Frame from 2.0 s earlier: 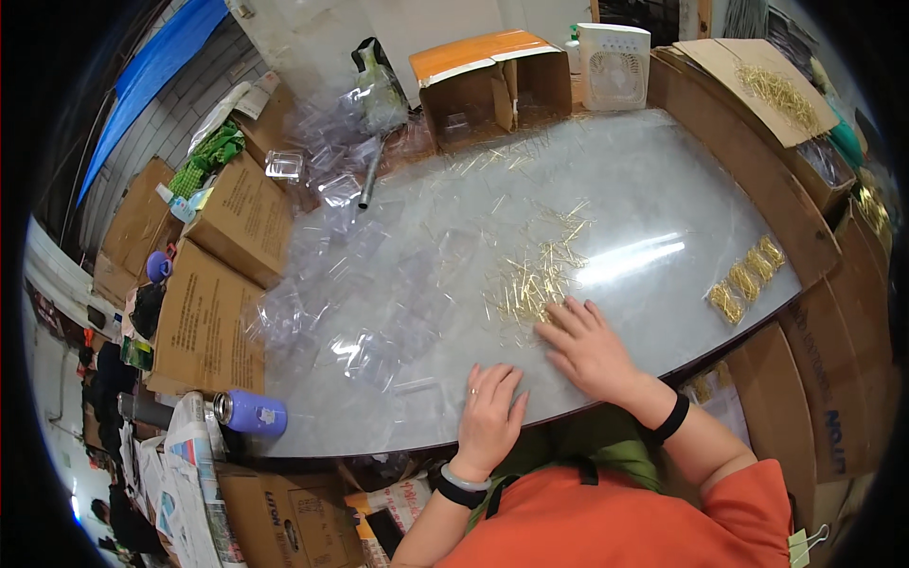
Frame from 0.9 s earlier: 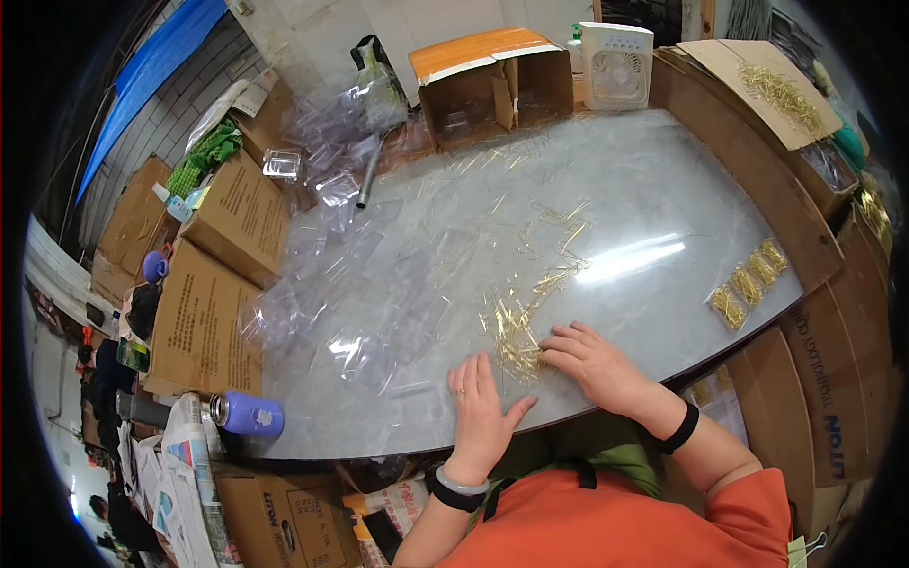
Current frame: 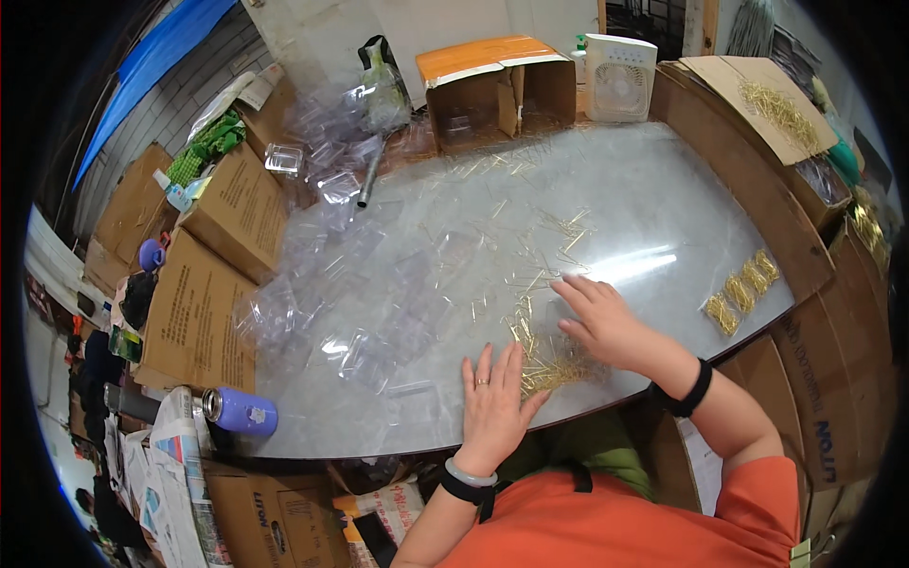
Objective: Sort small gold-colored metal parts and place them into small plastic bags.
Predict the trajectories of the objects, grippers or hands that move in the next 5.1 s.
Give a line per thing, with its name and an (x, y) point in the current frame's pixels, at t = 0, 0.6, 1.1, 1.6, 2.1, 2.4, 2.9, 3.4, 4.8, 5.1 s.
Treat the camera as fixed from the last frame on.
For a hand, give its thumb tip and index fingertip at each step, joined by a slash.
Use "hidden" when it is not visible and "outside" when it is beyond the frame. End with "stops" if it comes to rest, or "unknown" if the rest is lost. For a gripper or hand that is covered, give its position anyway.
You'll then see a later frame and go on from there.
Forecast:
bunch of gold metal hooks: (544, 372) (540, 373) (534, 369) (547, 367) (532, 358) (536, 353) (540, 353) (542, 352) (538, 352) (538, 369)
left hand: (545, 395)/(518, 344) (548, 402)/(538, 372) (544, 395)/(528, 362) (552, 402)/(511, 345) (528, 381)/(513, 350) (530, 381)/(514, 345) (530, 381)/(511, 345) (530, 380)/(512, 345) (522, 380)/(519, 350) (542, 388)/(526, 351)
right hand: (565, 332)/(559, 291) (544, 358)/(516, 344) (534, 343)/(523, 335) (590, 397)/(583, 342) (569, 361)/(564, 326) (571, 349)/(570, 315) (577, 352)/(572, 329) (605, 326)/(604, 321) (601, 345)/(599, 310) (559, 375)/(560, 364)

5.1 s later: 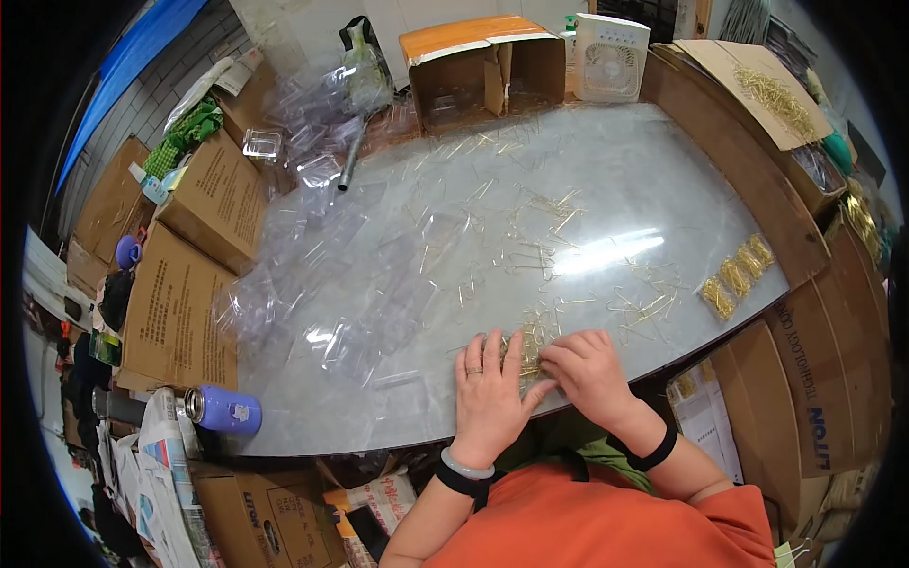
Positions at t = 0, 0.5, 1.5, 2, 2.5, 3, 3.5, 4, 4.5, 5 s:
bunch of gold metal hooks: (530, 355) (536, 373) (534, 365) (516, 372) (512, 368) (516, 368) (526, 363) (527, 364) (525, 357) (536, 354)
left hand: (534, 375)/(516, 336) (538, 390)/(530, 347) (539, 389)/(524, 344) (514, 403)/(485, 335) (515, 394)/(487, 343) (503, 394)/(480, 351) (510, 404)/(490, 354) (516, 381)/(502, 338) (517, 393)/(494, 349) (541, 395)/(505, 332)
right hand: (552, 361)/(552, 349) (550, 365)/(544, 338) (562, 374)/(546, 336) (536, 396)/(530, 346) (537, 383)/(534, 355) (532, 385)/(531, 338) (537, 381)/(535, 340) (534, 392)/(529, 348) (531, 395)/(527, 340) (546, 380)/(535, 332)

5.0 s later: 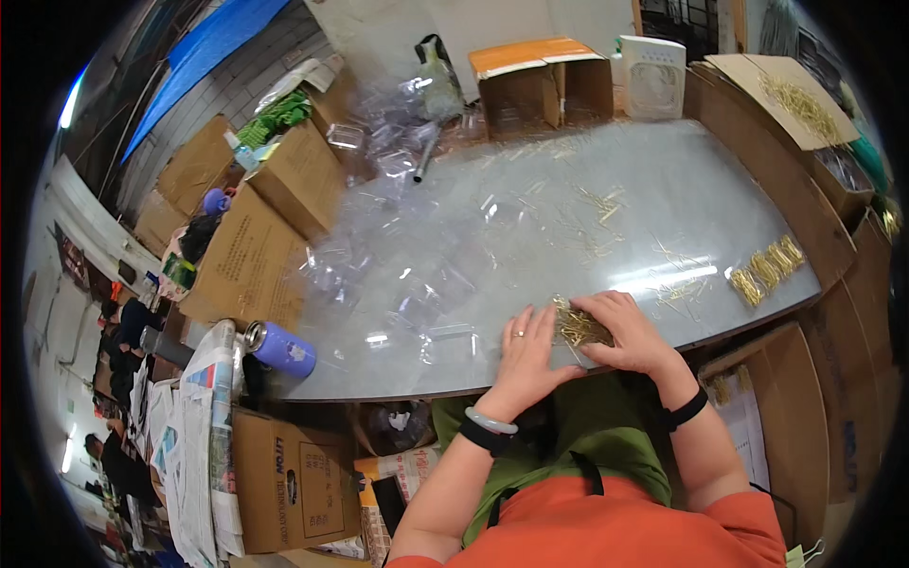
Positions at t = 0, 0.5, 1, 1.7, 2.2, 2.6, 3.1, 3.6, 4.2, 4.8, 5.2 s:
bunch of gold metal hooks: (575, 325) (569, 316) (566, 317) (572, 320) (576, 323) (559, 332) (572, 338) (561, 340) stops
left hand: (577, 368)/(549, 304) (581, 356)/(543, 292) (580, 354)/(545, 292) (580, 351)/(544, 294) (575, 367)/(545, 302) (572, 375)/(527, 309) (576, 369)/(547, 315) (569, 372)/(533, 310) (563, 373)/(536, 311) (567, 361)/(540, 314) (565, 361)/(542, 323)
right hand: (582, 349)/(576, 304) (583, 316)/(583, 287) (579, 321)/(577, 297) (582, 314)/(576, 289) (589, 352)/(580, 305) (585, 344)/(573, 319) (602, 352)/(581, 309) (587, 354)/(571, 320) (586, 338)/(572, 307) (584, 348)/(576, 309) (575, 346)/(565, 301)

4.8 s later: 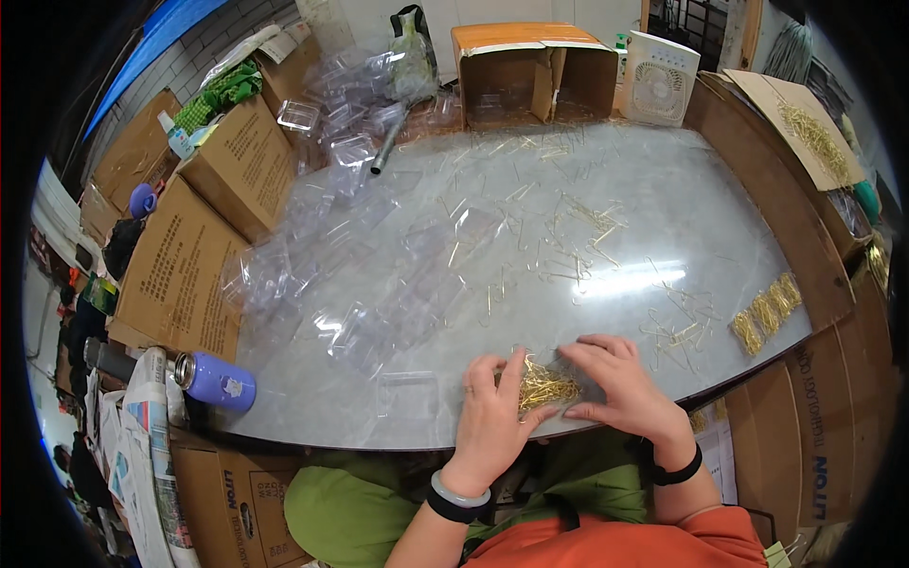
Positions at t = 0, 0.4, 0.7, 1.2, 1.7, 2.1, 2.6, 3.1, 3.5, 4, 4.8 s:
bunch of gold metal hooks: (544, 385) (538, 386) (544, 386) (546, 391) (554, 389) (544, 392) (529, 397) (530, 382) (531, 377) (539, 376) (549, 358)
small clear plastic box: (408, 396) (408, 396) (408, 396) (408, 396) (408, 396) (408, 396) (408, 396) (408, 396) (408, 396) (408, 396) (458, 439)
left hand: (550, 409)/(521, 356) (546, 407)/(522, 365) (550, 411)/(527, 365) (552, 409)/(524, 358) (562, 414)/(540, 360) (558, 417)/(520, 346) (556, 424)/(510, 342) (520, 402)/(506, 359) (523, 404)/(507, 355) (539, 400)/(524, 358) (430, 446)/(428, 454)
right hand: (572, 399)/(566, 354) (561, 396)/(554, 345) (567, 394)/(541, 345) (559, 412)/(549, 359) (584, 381)/(584, 371) (553, 401)/(546, 367) (546, 405)/(535, 371) (549, 397)/(538, 357) (555, 393)/(544, 356) (562, 388)/(546, 356) (562, 381)/(556, 336)

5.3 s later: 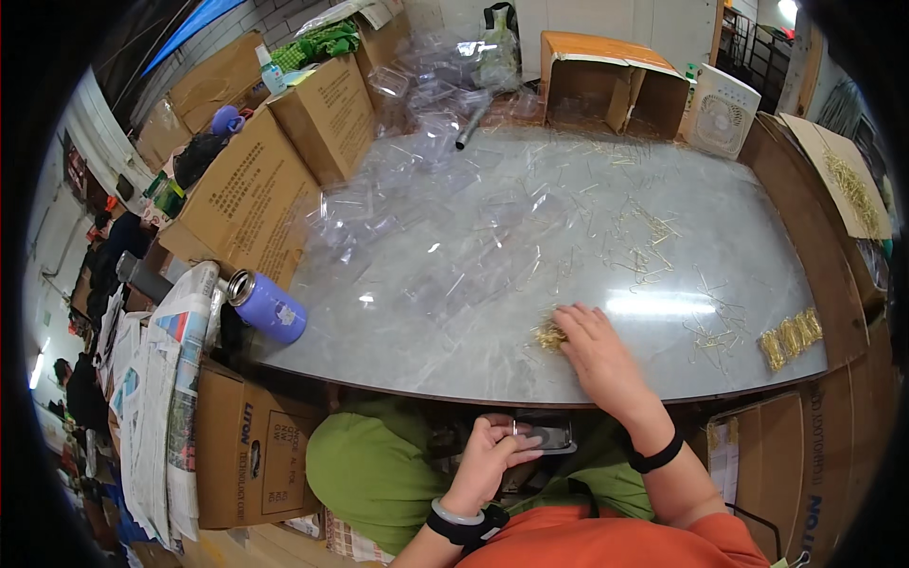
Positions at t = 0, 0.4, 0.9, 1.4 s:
bunch of gold metal hooks: (552, 334) (512, 419) (527, 419) (575, 350)
small clear plastic box: (541, 435) (524, 433) (527, 424) (572, 352)
left hand: (519, 436)/(509, 422) (504, 434)/(504, 406) (525, 428)/(524, 383) (562, 374)/(549, 302)
right hand: (562, 352)/(556, 319) (539, 418)/(512, 393) (552, 426)/(539, 396) (584, 358)/(576, 323)

